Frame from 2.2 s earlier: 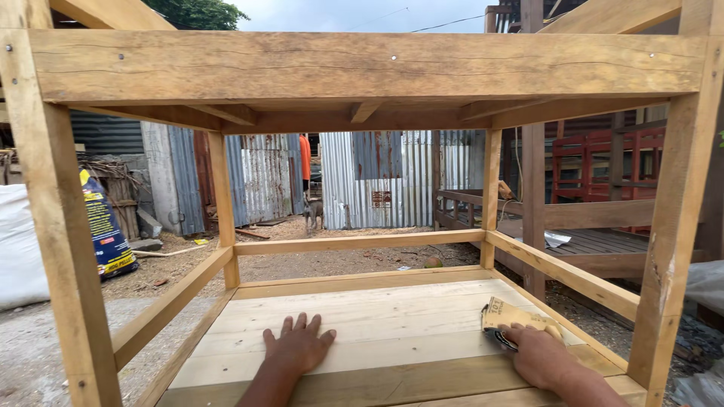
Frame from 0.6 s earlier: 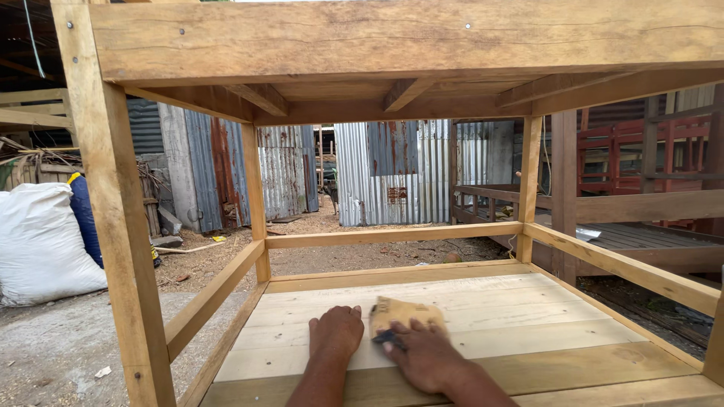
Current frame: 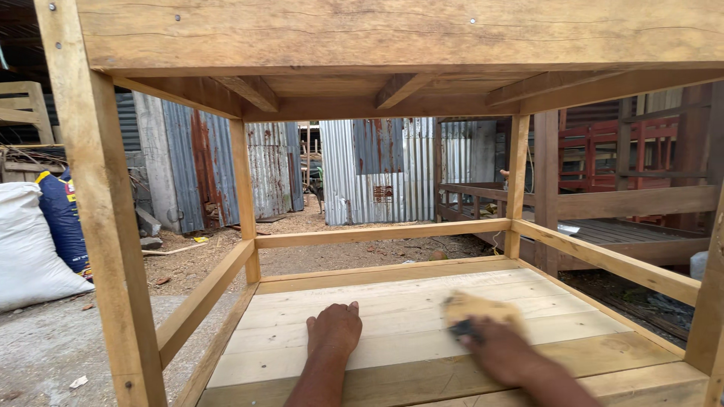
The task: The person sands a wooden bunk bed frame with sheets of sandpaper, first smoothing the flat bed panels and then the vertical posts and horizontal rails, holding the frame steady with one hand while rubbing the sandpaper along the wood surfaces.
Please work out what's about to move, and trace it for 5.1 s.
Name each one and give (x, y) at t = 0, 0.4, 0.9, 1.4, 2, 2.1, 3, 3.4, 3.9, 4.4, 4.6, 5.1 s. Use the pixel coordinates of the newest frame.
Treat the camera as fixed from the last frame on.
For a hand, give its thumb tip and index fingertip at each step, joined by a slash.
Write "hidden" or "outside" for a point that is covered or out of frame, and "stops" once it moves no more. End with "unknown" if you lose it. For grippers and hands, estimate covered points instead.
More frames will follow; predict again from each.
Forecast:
tan sandpaper sheet with dark sanding pad: (481, 317) (457, 325) (486, 323) (529, 320) (586, 301) (578, 292) (584, 281) (588, 287) (576, 280) (578, 279) (608, 292) (600, 291)
left hand: (353, 303)/(350, 320) (355, 305)/(351, 318) (494, 354)/(492, 323) (584, 344)/(597, 339) (635, 340)/(647, 346) (628, 331)/(639, 333) (628, 330)/(635, 326) (640, 330)/(646, 333) (614, 317)/(629, 316) (625, 314)/(637, 316) (662, 338)/(677, 344) (643, 325)/(656, 328)
right hand: (459, 334)/(467, 310) (451, 351)/(450, 328) (519, 318)/(501, 320) (603, 267)/(580, 275) (640, 240)/(593, 261) (641, 237)/(594, 258) (645, 234)/(596, 258) (644, 233)/(594, 257) (646, 230)/(596, 254) (656, 221)/(592, 248) stops

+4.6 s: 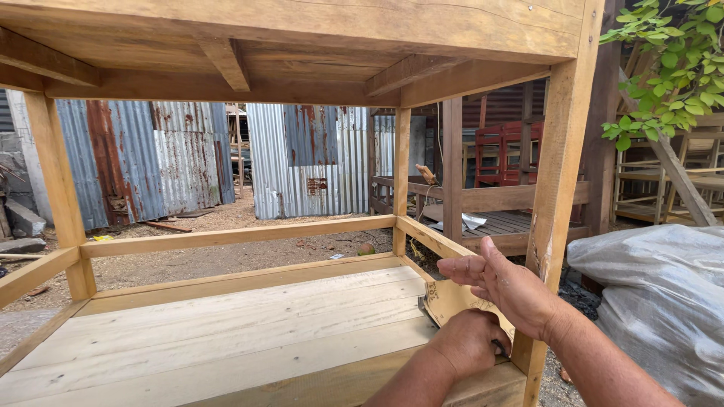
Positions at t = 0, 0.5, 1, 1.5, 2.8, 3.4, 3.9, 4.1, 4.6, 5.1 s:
tan sandpaper sheet with dark sanding pad: (459, 305) (455, 303) (442, 293) (448, 314) (417, 311) (392, 313) (391, 310) (368, 308) (379, 316) (386, 309)
left hand: (500, 351)/(512, 356) (487, 338)/(499, 340) (479, 332)/(488, 334) (489, 368)/(501, 365) (184, 348)/(177, 326) (187, 343)/(184, 324) (181, 341)/(179, 328) (182, 342)/(178, 328) (183, 343)/(179, 329) (290, 332)/(276, 313)
right hand: (487, 236)/(444, 264) (491, 235)/(443, 262) (489, 236)/(443, 264) (487, 238)/(441, 265) (395, 324)/(413, 304) (358, 324)/(382, 333) (356, 318)/(381, 323) (331, 320)/(348, 319) (357, 334)/(374, 334) (358, 326)/(378, 330)

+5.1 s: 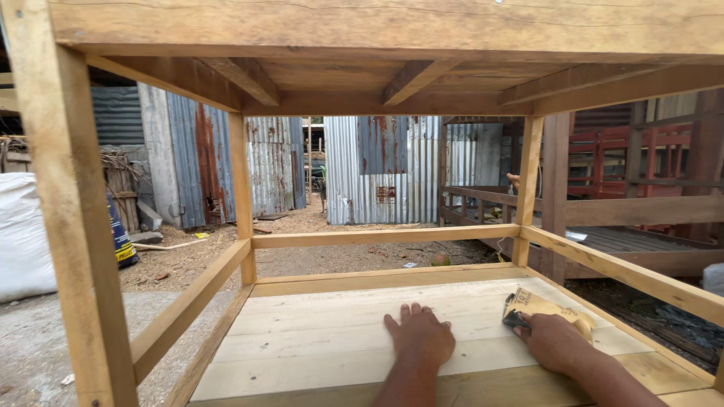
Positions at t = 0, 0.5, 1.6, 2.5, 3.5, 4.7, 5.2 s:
tan sandpaper sheet with dark sanding pad: (541, 312) (548, 312) (591, 308) (589, 302) (573, 294) (577, 291) (582, 294)
right hand: (512, 327)/(529, 333) (525, 329)/(538, 337) (558, 318)/(573, 327) (556, 315)/(572, 326) (568, 315)/(569, 304) (572, 308)/(570, 298) (582, 308)/(580, 298)

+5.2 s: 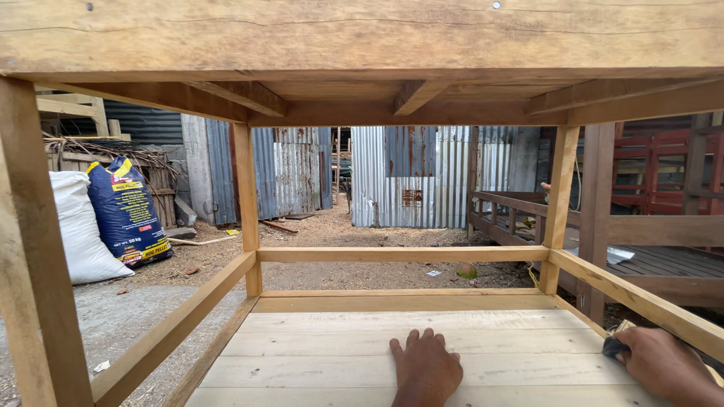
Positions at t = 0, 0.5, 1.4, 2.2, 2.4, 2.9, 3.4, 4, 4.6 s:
tan sandpaper sheet with dark sanding pad: (620, 341) (624, 343) (588, 336) (584, 348) (572, 339) (559, 340) (547, 338) (545, 350) (527, 347)
right hand: (619, 359)/(617, 346) (630, 365)/(625, 359) (590, 360)/(586, 349) (595, 379)/(587, 373) (576, 365)/(578, 362) (563, 371)/(565, 365) (549, 365)/(555, 362) (546, 381)/(548, 376) (530, 375)/(525, 369)

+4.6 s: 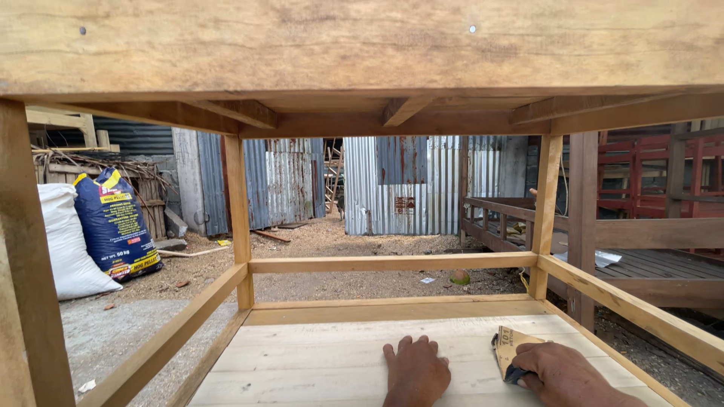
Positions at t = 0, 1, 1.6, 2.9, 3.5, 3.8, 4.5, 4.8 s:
tan sandpaper sheet with dark sanding pad: (518, 353) (477, 348) (444, 338) (388, 334) (373, 333) (363, 336) (511, 333) (411, 329)
left hand: (445, 358)/(433, 350) (398, 361)/(419, 349) (370, 358)/(381, 345) (352, 350)/(362, 335) (344, 339)/(352, 323) (320, 335)/(324, 320) (336, 346)/(346, 336) (337, 346)/(346, 338)
right hand: (522, 381)/(517, 374) (480, 375)/(476, 370) (431, 364)/(427, 352) (390, 360)/(389, 356) (379, 358)/(374, 354) (361, 361)/(357, 360) (490, 350)/(488, 343) (390, 353)/(388, 354)

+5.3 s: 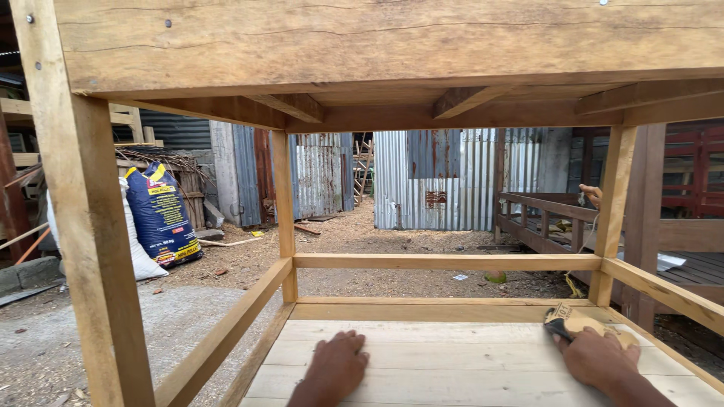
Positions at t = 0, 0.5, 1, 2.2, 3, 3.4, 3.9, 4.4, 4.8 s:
tan sandpaper sheet with dark sanding pad: (583, 327) (487, 317) (383, 307) (445, 299) (338, 329) (407, 337) (329, 367) (318, 393) outside
left hand: (367, 354)/(362, 338) (345, 352)/(336, 336) (347, 351)/(339, 338) (304, 312)/(302, 334) (312, 309)/(313, 313) (301, 307)/(303, 310) (298, 316)/(300, 322) (308, 340)/(302, 346) (308, 349)/(304, 349)
right hand: (545, 332)/(567, 338) (469, 323)/(481, 330) (357, 318)/(368, 306) (419, 304)/(436, 315) (317, 367)/(311, 355) (397, 370)/(391, 345) outside outside (303, 399)/(299, 378)

